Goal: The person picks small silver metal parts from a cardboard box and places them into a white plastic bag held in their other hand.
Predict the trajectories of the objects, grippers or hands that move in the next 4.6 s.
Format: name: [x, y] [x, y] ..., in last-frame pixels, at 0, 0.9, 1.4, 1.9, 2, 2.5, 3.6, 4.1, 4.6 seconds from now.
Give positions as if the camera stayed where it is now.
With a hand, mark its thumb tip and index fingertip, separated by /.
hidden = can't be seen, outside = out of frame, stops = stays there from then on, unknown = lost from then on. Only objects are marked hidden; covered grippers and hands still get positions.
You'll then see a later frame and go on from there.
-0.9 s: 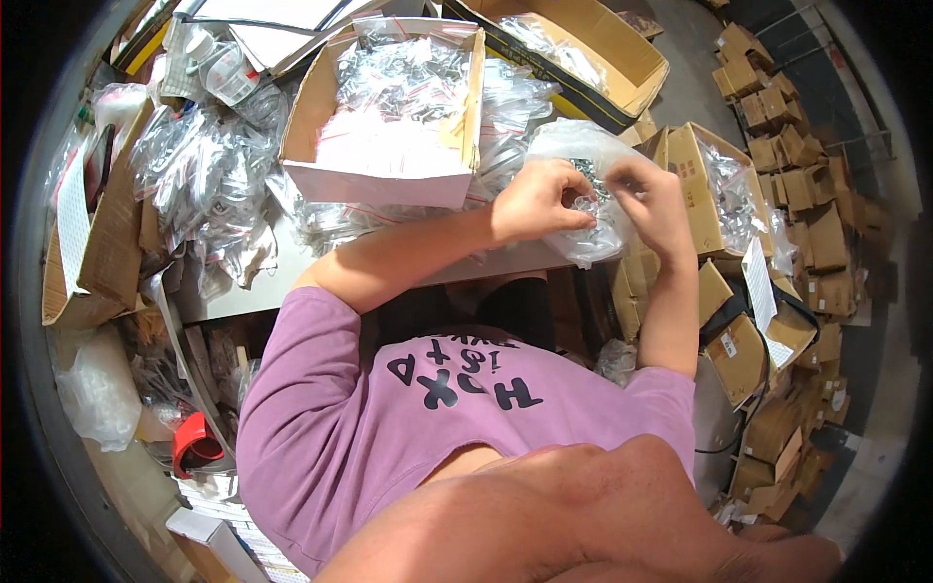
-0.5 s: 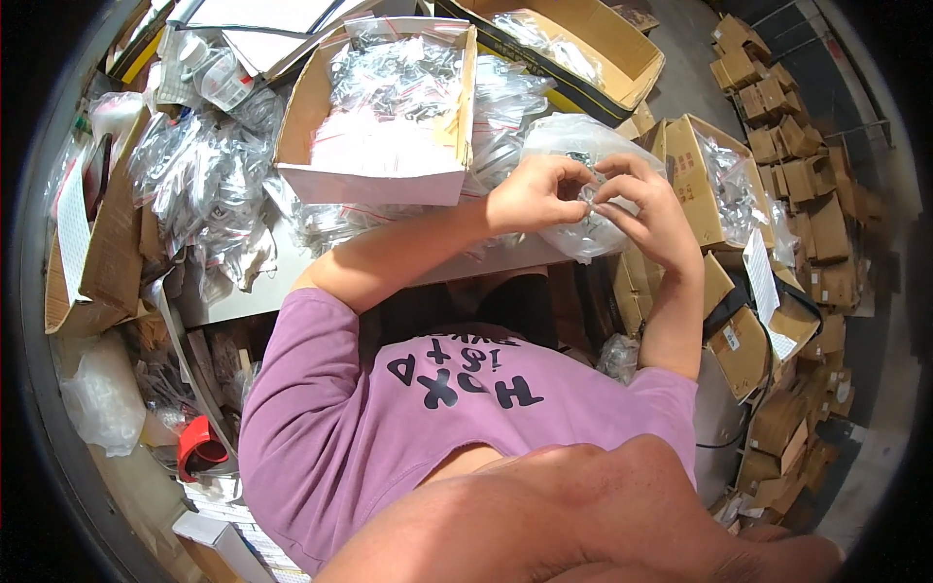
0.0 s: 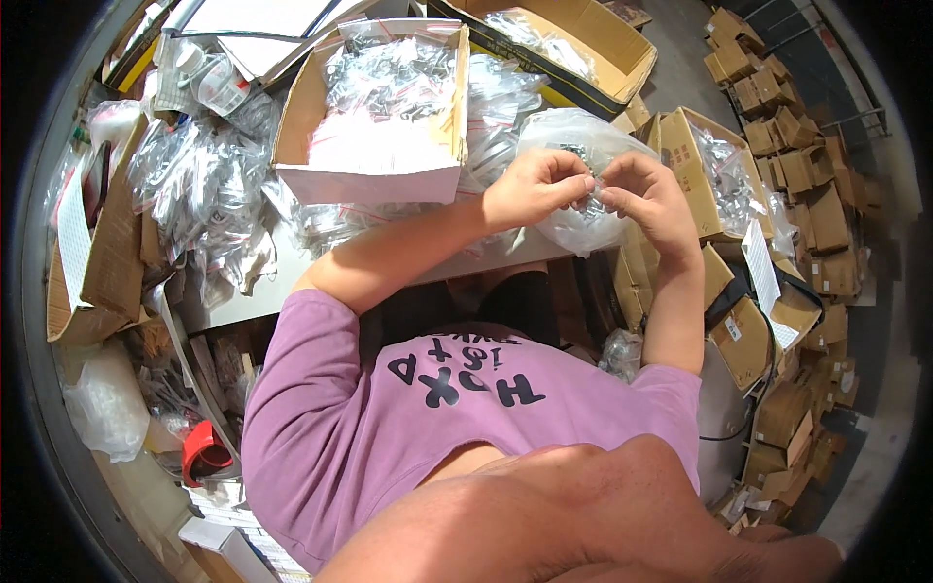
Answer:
small clear zip bag of metal parts: [593, 197] [601, 197] [416, 36] hidden hidden hidden hidden hidden hidden
small clear zip bag: hidden hidden hidden [362, 126] [365, 114] [399, 110] [581, 175] stops
left hand: [592, 189]/[593, 194] [593, 176]/[593, 188] [594, 189]/[594, 188] [610, 192]/[617, 186] [602, 194]/[607, 186] [599, 187]/[595, 186] [579, 166]/[583, 161] [585, 165]/[582, 169] [588, 175]/[581, 176]
right hand: [605, 190]/[606, 187] [617, 192]/[627, 200] [427, 37]/[430, 42] [361, 124]/[354, 116] [370, 110]/[353, 94] [415, 108]/[419, 99] [596, 188]/[597, 173] [599, 206]/[589, 198] [592, 206]/[588, 204]

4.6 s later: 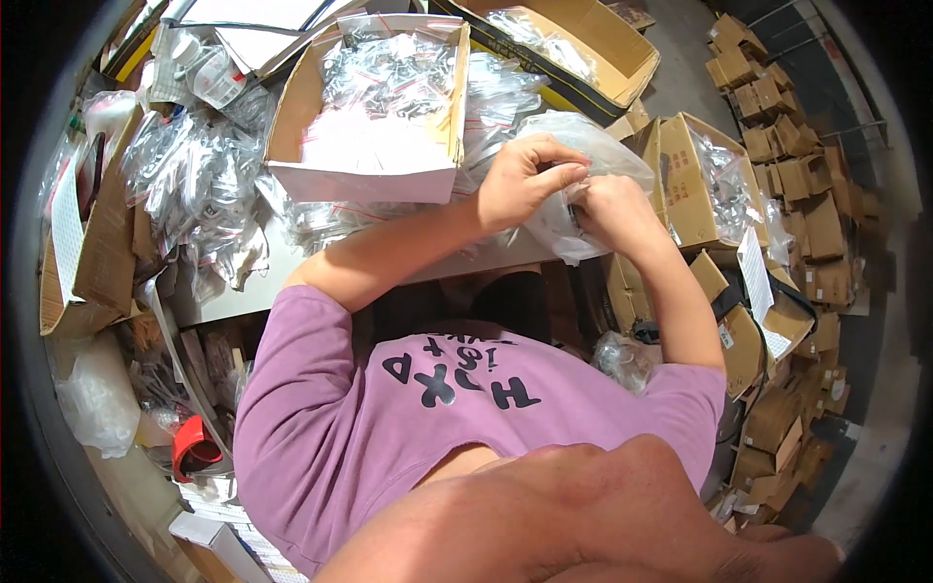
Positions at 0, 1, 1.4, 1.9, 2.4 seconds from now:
small clear zip bag: [576, 178] [567, 187] [565, 186] [552, 193] [587, 181]
small silver metal parts: [576, 213] [568, 181] [563, 182] [550, 197] [585, 188]
left hand: [583, 178]/[576, 179] [585, 220]/[588, 198] [596, 218]/[602, 200] [540, 114]/[570, 185] [577, 188]/[591, 171]
right hand: [587, 209]/[583, 206] [582, 186]/[570, 170] [581, 185]/[575, 172] [588, 178]/[584, 164] [603, 170]/[601, 171]

